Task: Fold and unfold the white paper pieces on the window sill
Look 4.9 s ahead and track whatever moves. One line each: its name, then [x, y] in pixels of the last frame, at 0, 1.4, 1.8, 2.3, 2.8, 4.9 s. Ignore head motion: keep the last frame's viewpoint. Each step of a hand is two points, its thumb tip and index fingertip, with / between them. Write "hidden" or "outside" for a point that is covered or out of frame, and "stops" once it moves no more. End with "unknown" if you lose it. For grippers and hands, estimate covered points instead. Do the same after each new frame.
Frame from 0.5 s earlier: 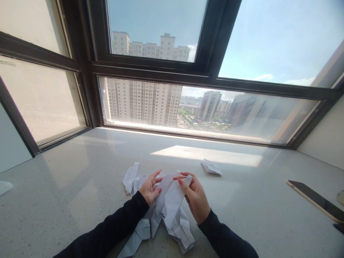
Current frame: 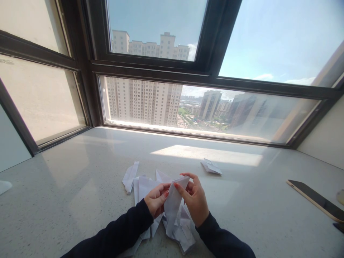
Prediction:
long folded white paper boat: [175, 199] [175, 186] [174, 189] [171, 193] [165, 189] [188, 186]
long folded white paper boat: [131, 177] [132, 177] [128, 157] [177, 173] hidden hidden
left hand: [170, 195]/[174, 186] [134, 178]/[129, 171] [133, 159]/[128, 155] [166, 189]/[166, 176] [165, 189]/[164, 180] [167, 189]/[164, 185]
right hand: [176, 184]/[181, 177] [181, 180]/[179, 181] [179, 183]/[177, 184] [175, 185]/[174, 184] [188, 173]/[186, 168] [190, 186]/[190, 190]

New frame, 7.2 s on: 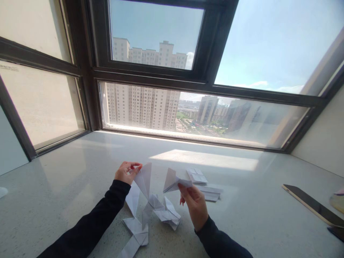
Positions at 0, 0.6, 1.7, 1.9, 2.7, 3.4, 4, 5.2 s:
triangular white paper airplane: [175, 182] [169, 193] [176, 188] [172, 185] [174, 185] [174, 184] [177, 183] [170, 194]
triangular white paper airplane: [144, 179] [158, 189] hidden hidden hidden hidden hidden hidden
triangular white paper airplane: [133, 199] [133, 199] [133, 199] [133, 199] [133, 199] [133, 199] [133, 199] [159, 191]
left hand: [141, 167]/[140, 166] [158, 180]/[154, 168] [177, 209]/[177, 194] [172, 201]/[170, 191] [175, 207]/[173, 196] [174, 205]/[172, 191] [154, 184]/[151, 183] [160, 179]/[156, 171]
right hand: [179, 187]/[176, 189] [175, 190]/[173, 196] [176, 192]/[181, 177] [179, 191]/[186, 174] [176, 191]/[185, 176] [174, 189]/[174, 189] [176, 188]/[178, 194] [170, 198]/[166, 193]

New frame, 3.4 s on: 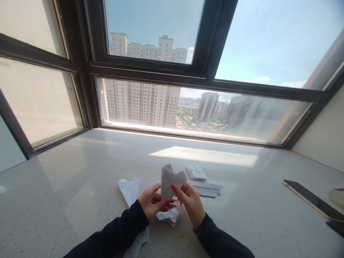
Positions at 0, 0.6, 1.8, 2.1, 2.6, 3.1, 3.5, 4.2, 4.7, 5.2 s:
triangular white paper airplane: [171, 181] [175, 179] [167, 191] [173, 181] [173, 182] [173, 182] [173, 182] [212, 204] [221, 215] [223, 216]
triangular white paper airplane: [130, 191] [130, 191] [155, 188] [164, 174] hidden hidden hidden hidden hidden hidden
left hand: [172, 202]/[170, 188] [152, 181]/[150, 180] [158, 176]/[154, 168] [162, 183]/[168, 184] [163, 188]/[171, 188] [170, 197]/[171, 188] [169, 196]/[169, 194] [162, 188]/[165, 190] [153, 178]/[158, 183] [152, 180]/[156, 186]
right hand: [173, 186]/[173, 185] [175, 185]/[176, 191] [169, 195]/[165, 190] [174, 187]/[172, 185] [173, 188]/[170, 186] [172, 188]/[170, 185] [176, 184]/[185, 171] [210, 199]/[208, 202] [222, 209]/[231, 215] [224, 198]/[224, 182]

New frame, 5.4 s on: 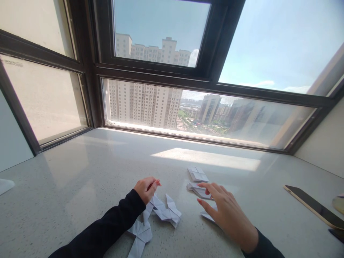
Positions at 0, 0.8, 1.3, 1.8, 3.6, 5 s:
white origami pinwheel piece: [170, 212] [169, 208] [168, 210] [174, 197] [179, 193] [156, 173]
white origami pinwheel piece: [152, 205] [154, 204] [154, 197] [152, 194] hidden hidden
left hand: [158, 182]/[160, 188] [160, 196]/[149, 197] [157, 185]/[148, 187] [154, 179]/[146, 185] unknown
right hand: [200, 200]/[197, 188] [166, 211]/[168, 188] [167, 208]/[168, 188] [173, 192]/[173, 184] [178, 189]/[182, 175] [150, 237]/[148, 222]

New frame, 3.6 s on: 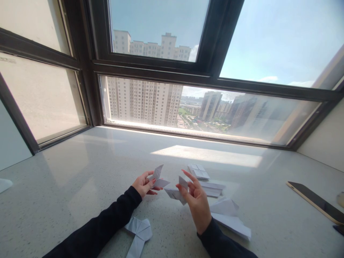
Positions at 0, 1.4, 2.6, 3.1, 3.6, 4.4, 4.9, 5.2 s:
white origami pinwheel piece: [178, 191] [155, 171] stops
right hand: [178, 187]/[182, 173] [149, 236]/[146, 221] [169, 198]/[177, 197] [169, 198]/[176, 197] [169, 199]/[175, 198] [168, 199]/[170, 196] [165, 204]/[165, 202] outside/[134, 224]

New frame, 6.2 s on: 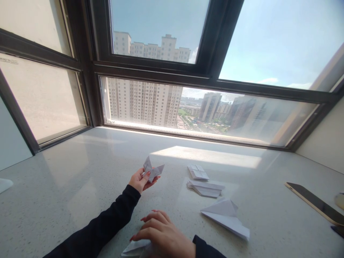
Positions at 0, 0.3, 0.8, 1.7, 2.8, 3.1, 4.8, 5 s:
white origami pinwheel piece: [153, 171] [154, 172] [159, 176] hidden hidden hidden hidden hidden
white origami pinwheel piece: [138, 247] [151, 220] [167, 194] [171, 186] [163, 197] [171, 211] [226, 241] [226, 241]
left hand: [153, 172]/[152, 169] [154, 173]/[154, 171] [158, 179]/[158, 177] [167, 189]/[170, 186] [166, 193]/[163, 189] [157, 177]/[161, 185] [161, 180]/[164, 192] [163, 184]/[164, 193]
right hand: outside/[130, 240] [156, 237]/[145, 208] [171, 192]/[173, 199] [169, 192]/[175, 190] [166, 200]/[165, 202] [176, 214]/[172, 214] [144, 255]/[154, 254] unknown

